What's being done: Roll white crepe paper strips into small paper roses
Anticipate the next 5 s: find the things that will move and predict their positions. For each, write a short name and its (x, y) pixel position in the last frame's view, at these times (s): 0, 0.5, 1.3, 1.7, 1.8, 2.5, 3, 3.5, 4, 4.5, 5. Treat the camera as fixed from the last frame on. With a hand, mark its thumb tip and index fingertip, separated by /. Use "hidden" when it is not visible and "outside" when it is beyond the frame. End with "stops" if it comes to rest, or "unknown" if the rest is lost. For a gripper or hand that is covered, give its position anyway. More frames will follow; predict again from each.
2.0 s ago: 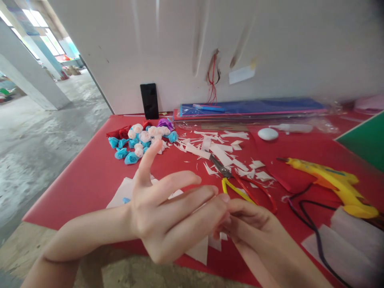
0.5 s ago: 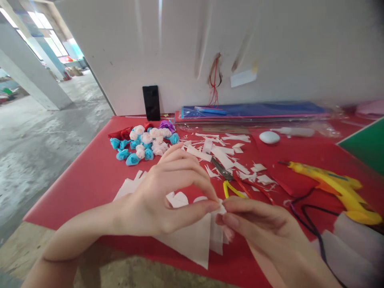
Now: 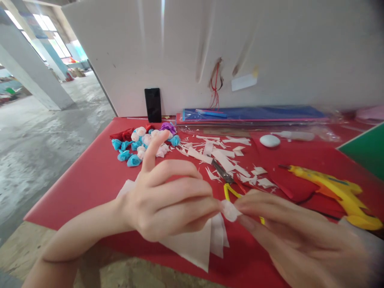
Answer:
small white paper rose: (230, 211) (226, 211) (224, 207) (223, 207) (223, 206) (222, 169) (221, 168) (222, 169) (231, 181) (223, 207) (211, 211)
white crepe paper petal piece: hidden hidden hidden hidden hidden hidden hidden hidden (213, 189) (205, 182) (210, 187)
left hand: (209, 197)/(214, 204) (209, 202)/(210, 210) (206, 197)/(206, 206) (208, 202)/(209, 208) (206, 197)/(209, 205) (204, 213)/(207, 216) (205, 213)/(203, 219) (208, 216)/(204, 222) (201, 188)/(208, 203) (202, 182)/(207, 175) (203, 184)/(205, 194)
right hand: (235, 213)/(242, 209) (233, 213)/(234, 216) (237, 207)/(234, 216) (233, 206)/(230, 213) (233, 204)/(228, 211) (233, 180)/(233, 171) (231, 179)/(234, 171) (232, 179)/(235, 171) (231, 186)/(234, 179) (226, 197)/(223, 199) (210, 212)/(211, 213)

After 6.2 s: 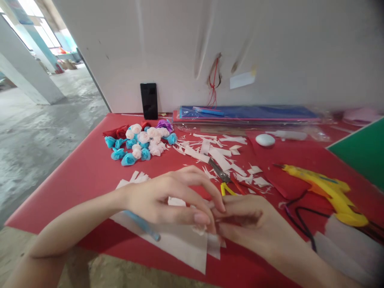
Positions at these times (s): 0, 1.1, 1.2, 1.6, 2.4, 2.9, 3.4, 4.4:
small white paper rose: (200, 228) (205, 229) (206, 229) (204, 226) hidden hidden (203, 232) (204, 249)
left hand: (210, 221)/(211, 233) (205, 235)/(202, 231) (205, 236)/(200, 232) (200, 228)/(196, 225) (192, 224)/(192, 224) (197, 215)/(200, 220) (197, 229)/(194, 230) (204, 242)/(201, 237)
right hand: (206, 225)/(198, 228) (216, 220)/(210, 231) (216, 219)/(208, 230) (213, 220)/(205, 233) (206, 216)/(199, 224) (209, 219)/(199, 223) (204, 228)/(200, 234) (207, 237)/(203, 250)

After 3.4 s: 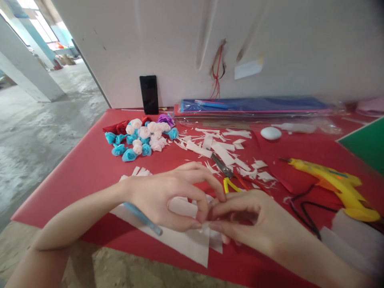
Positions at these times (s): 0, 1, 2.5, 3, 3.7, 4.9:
small white paper rose: (205, 227) (206, 245) hidden hidden (208, 214) (207, 204)
white crepe paper petal piece: hidden hidden hidden hidden (214, 201) (211, 192)
left hand: (200, 225)/(196, 226) (207, 238)/(204, 233) (206, 243)/(203, 234) (204, 234)/(200, 230) (214, 209)/(208, 207) (214, 197)/(212, 189)
right hand: (207, 224)/(203, 230) (210, 233)/(206, 246) (220, 213)/(211, 227) (215, 212)/(205, 226) (217, 205)/(211, 216) (215, 200)/(210, 204)

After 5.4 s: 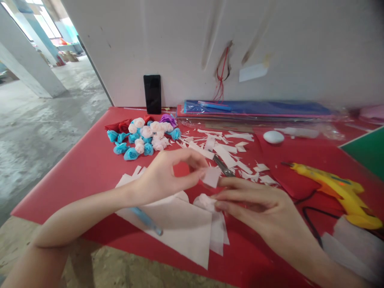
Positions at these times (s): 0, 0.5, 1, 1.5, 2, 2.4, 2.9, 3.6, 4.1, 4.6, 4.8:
small white paper rose: (204, 202) (224, 195) (214, 188) (213, 191) (222, 210) (224, 215) (212, 183) (217, 189) (224, 197) (231, 216) (239, 234)
white crepe paper petal piece: (211, 177) (224, 180) (219, 178) (218, 180) (230, 201) (233, 205) (216, 175) (219, 179) (224, 187) (231, 199) (238, 208)
left hand: (201, 171)/(206, 172) (216, 198)/(220, 197) (216, 198)/(216, 195) (218, 200)/(215, 195) (221, 216)/(221, 215) (231, 218)/(222, 223) (218, 191)/(216, 191) (219, 194)/(221, 194) (227, 205)/(225, 203) (230, 216)/(229, 215) (233, 227)/(236, 226)
right hand: (214, 201)/(213, 200) (226, 204)/(228, 203) (220, 200)/(217, 197) (219, 200)/(219, 209) (225, 216)/(220, 223) (225, 223)/(223, 229) (227, 197)/(225, 195) (224, 197)/(220, 199) (215, 207)/(214, 212) (220, 213)/(219, 217) (227, 213)/(228, 218)

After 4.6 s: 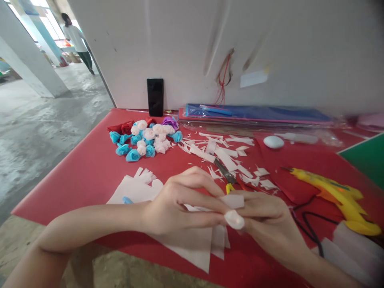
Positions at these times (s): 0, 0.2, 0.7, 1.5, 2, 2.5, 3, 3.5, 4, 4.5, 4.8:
small white paper rose: (234, 219) (242, 237) (258, 230) (230, 190) (244, 182) (235, 185) (233, 186) (233, 186) (232, 189) stops
white crepe paper petal piece: (233, 202) (240, 211) (229, 183) (221, 185) (230, 180) (226, 180) (225, 181) (225, 181) (227, 178) (225, 185) (225, 185)
left hand: (234, 218)/(231, 218) (236, 229)/(239, 228) (226, 195)/(235, 195) (221, 188)/(228, 186) (231, 192)/(235, 190) (228, 188)/(232, 199) (230, 191)/(241, 195) (228, 192)/(242, 193) (220, 184)/(241, 188) (231, 194)/(239, 198) (229, 195)/(237, 203)
right hand: (223, 216)/(223, 219) (229, 216)/(231, 220) (242, 207)/(231, 212) (234, 194)/(222, 195) (236, 194)/(236, 190) (230, 195)/(228, 200) (231, 194)/(227, 199) (231, 195)/(229, 201) (232, 195)/(228, 197) (229, 195)/(225, 202) (225, 197)/(221, 196)

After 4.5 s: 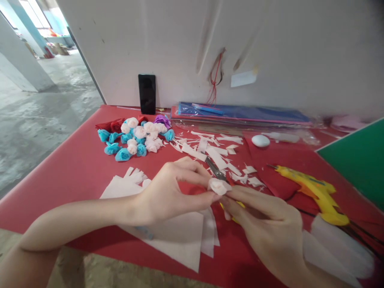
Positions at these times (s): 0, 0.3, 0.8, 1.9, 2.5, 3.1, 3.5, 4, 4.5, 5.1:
small white paper rose: (219, 188) (219, 189) (224, 188) (223, 196) (214, 196) (222, 196) (222, 196) (220, 202) (205, 215) (201, 219)
white crepe paper petal piece: (214, 184) (214, 185) (217, 192) (225, 201) (222, 205) (228, 202) (230, 202) (230, 209) (216, 220) (210, 224)
left hand: (220, 194)/(228, 198) (218, 195)/(226, 203) (222, 199)/(228, 204) (223, 209)/(226, 206) (218, 211)/(215, 207) (223, 205)/(221, 206) (223, 204)/(224, 206) (228, 215)/(219, 211) (212, 226)/(212, 223) (209, 228)/(211, 227)
right hand: (219, 194)/(214, 202) (214, 197)/(210, 196) (216, 203)/(215, 211) (215, 211)/(218, 228) (206, 212)/(210, 226) (216, 210)/(219, 230) (216, 210)/(216, 223) (211, 215)/(217, 232) (210, 225)/(222, 256) (205, 228)/(220, 262)

